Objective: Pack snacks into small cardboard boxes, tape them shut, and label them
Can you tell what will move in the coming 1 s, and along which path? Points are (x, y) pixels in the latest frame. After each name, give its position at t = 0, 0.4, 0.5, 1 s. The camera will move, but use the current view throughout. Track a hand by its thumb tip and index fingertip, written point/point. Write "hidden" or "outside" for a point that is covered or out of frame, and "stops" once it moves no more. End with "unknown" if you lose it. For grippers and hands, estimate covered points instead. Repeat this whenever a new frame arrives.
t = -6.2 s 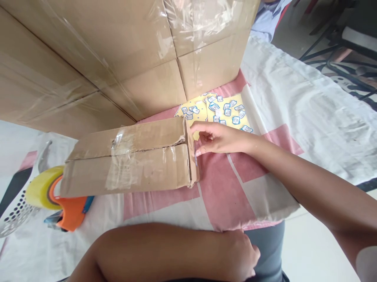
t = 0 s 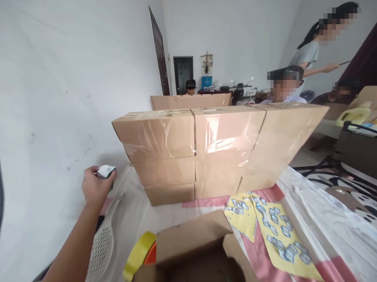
green and white snack carton: (106, 172) outside outside outside
left hand: (116, 170)/(99, 169) outside/(120, 269) outside outside

